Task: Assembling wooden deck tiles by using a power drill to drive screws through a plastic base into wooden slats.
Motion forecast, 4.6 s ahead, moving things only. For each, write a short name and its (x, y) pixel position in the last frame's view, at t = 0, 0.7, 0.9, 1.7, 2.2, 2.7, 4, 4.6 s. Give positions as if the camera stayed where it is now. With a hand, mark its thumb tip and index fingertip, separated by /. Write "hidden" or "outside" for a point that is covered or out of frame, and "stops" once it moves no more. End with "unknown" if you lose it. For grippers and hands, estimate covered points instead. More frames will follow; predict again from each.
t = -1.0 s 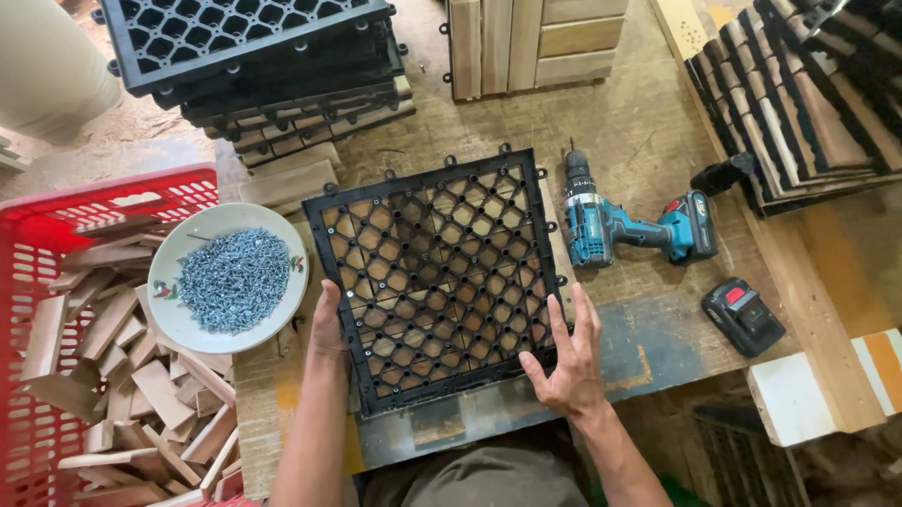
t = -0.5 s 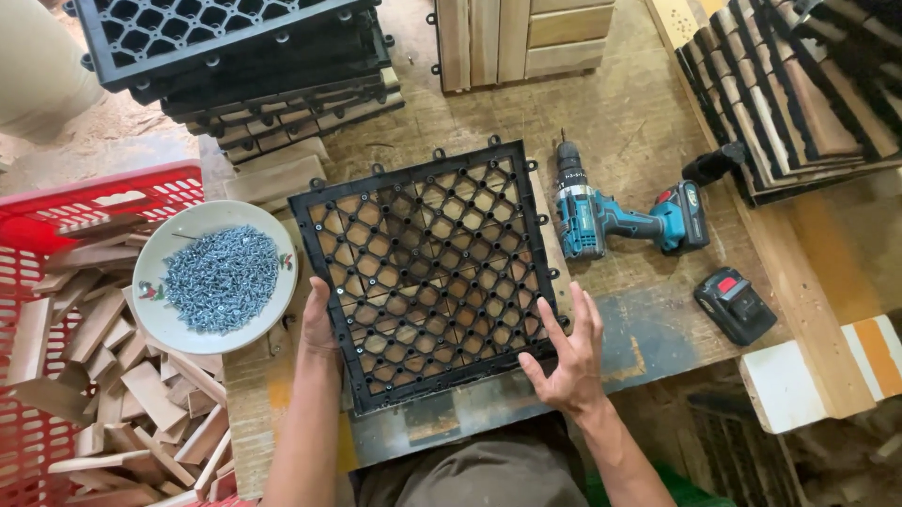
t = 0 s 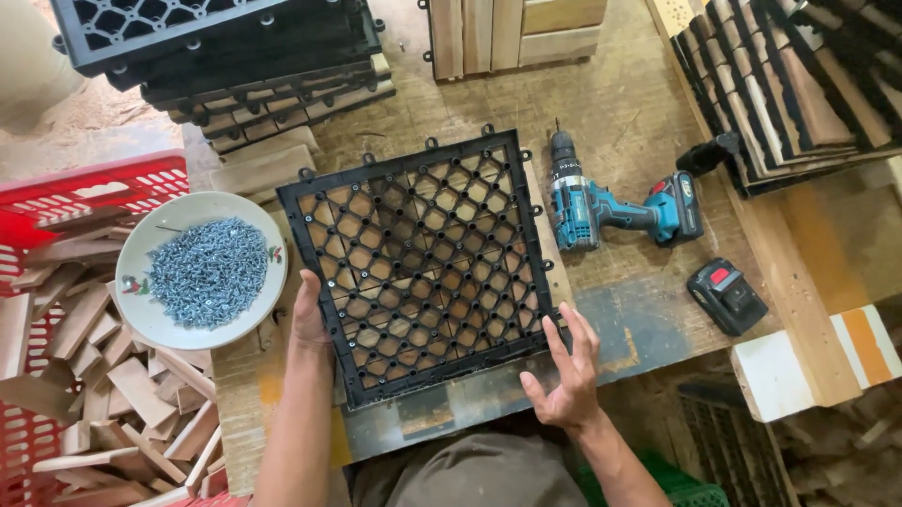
left hand: (307, 271)/(345, 243) (305, 271)/(346, 245) (308, 271)/(347, 245) (310, 268)/(350, 244) (312, 266)/(352, 244) (316, 267)/(351, 243) (362, 324)/(352, 287) (342, 311)/(340, 303)
right hand: (524, 374)/(546, 321) (491, 371)/(488, 335) (484, 365)/(489, 319) (452, 378)/(457, 332) (462, 364)/(474, 314) (466, 371)/(460, 336) (532, 261)/(555, 189) (529, 277)/(556, 197)

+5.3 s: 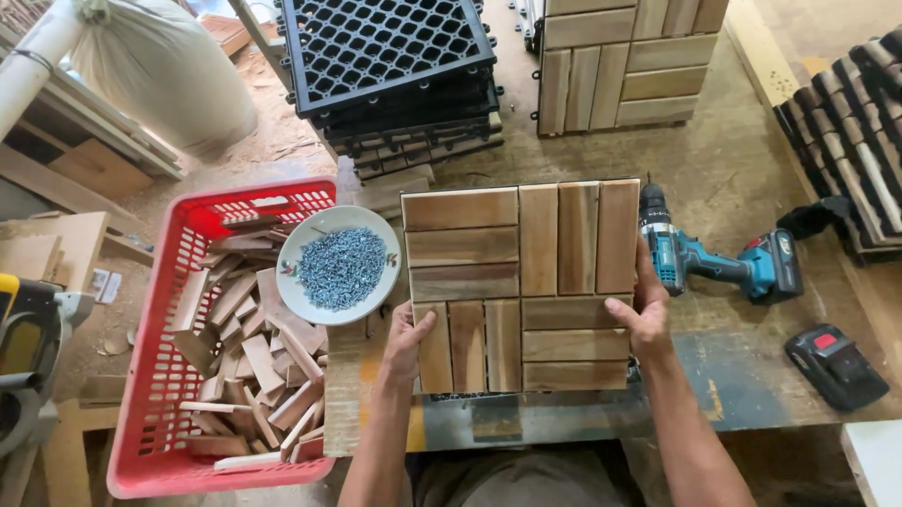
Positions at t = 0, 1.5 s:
right hand: (609, 299)/(647, 228) (548, 394)/(543, 374)

